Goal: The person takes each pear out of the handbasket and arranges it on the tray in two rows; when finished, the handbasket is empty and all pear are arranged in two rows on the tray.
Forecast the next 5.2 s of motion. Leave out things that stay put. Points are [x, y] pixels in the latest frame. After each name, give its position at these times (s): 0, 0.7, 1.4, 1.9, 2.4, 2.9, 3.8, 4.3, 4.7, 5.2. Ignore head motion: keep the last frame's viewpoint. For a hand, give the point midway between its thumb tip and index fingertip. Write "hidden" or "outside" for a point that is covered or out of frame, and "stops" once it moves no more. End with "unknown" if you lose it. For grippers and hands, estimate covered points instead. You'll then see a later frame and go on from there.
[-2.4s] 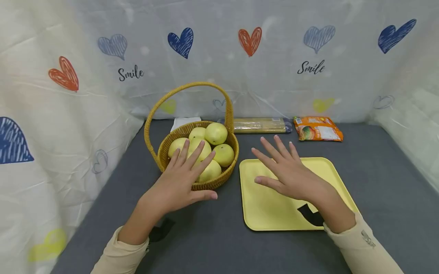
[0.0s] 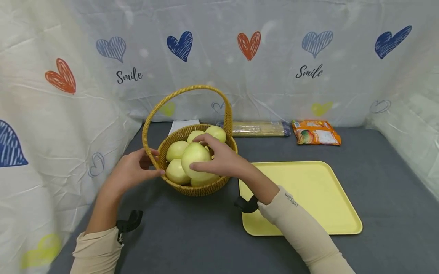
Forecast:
pale yellow-green pear: [196, 159] [235, 149] [250, 165] [251, 169] stops
pale yellow-green pear: [215, 135] [215, 135] [215, 135] [215, 135] [215, 135] [213, 139] [212, 137] [212, 139] [220, 136] [240, 144]
right hand: [191, 153] [232, 144] [245, 162] [247, 168] [236, 149] [213, 139] [211, 137] [209, 139] [218, 134] [236, 140]

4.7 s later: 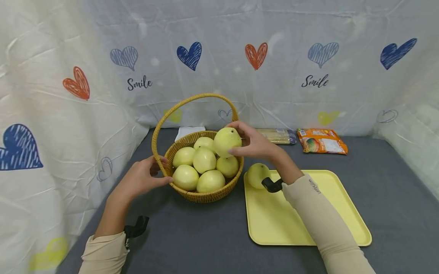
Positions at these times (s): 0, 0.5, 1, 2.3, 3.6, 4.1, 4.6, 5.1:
pale yellow-green pear: [228, 142] [247, 150] [272, 162] [282, 176] stops
right hand: [225, 140] [244, 147] [269, 158] [280, 174] [225, 162] [224, 165] [223, 164] [221, 160]

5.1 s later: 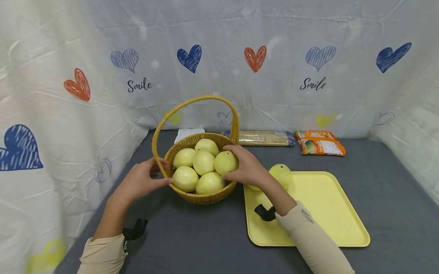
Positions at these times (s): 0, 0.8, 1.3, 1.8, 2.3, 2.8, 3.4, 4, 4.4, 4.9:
pale yellow-green pear: [226, 164] [236, 160] [253, 163] [282, 165] [308, 164] [303, 175] stops
right hand: [221, 162] [232, 158] [247, 161] [278, 165] [304, 164] [300, 172] [296, 173] [267, 158] [222, 164] [202, 158]

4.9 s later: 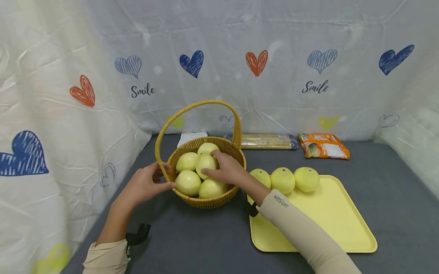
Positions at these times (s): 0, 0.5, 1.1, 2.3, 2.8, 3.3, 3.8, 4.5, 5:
pale yellow-green pear: [206, 166] [208, 165] [209, 161] [232, 169] [248, 170] [273, 170] [301, 168] [329, 165] [333, 172]
right hand: [205, 161] [206, 160] [207, 158] [231, 168] [249, 170] [274, 170] [304, 168] [333, 163] [333, 169]

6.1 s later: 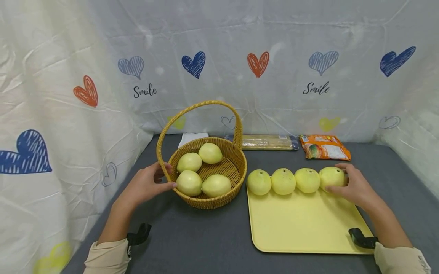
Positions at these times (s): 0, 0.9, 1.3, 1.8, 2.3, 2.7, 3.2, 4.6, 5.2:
pale yellow-green pear: [217, 186] [217, 186] [214, 186] [213, 184] [217, 177] [217, 175] [218, 172] [243, 178] [258, 194]
right hand: [331, 177] [241, 173] [210, 187] [210, 185] [214, 177] [214, 174] [214, 171] [241, 178] [256, 193]

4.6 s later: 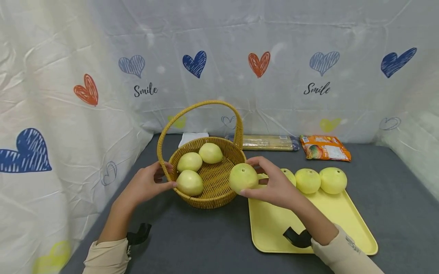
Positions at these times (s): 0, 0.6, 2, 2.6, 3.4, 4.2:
pale yellow-green pear: [244, 178] [258, 194] [264, 207] stops
pale yellow-green pear: [211, 153] [211, 153] [211, 153] [211, 153] [211, 155] [216, 171]
right hand: [241, 178] [256, 194] [262, 203] [230, 168] [207, 160] [213, 170]

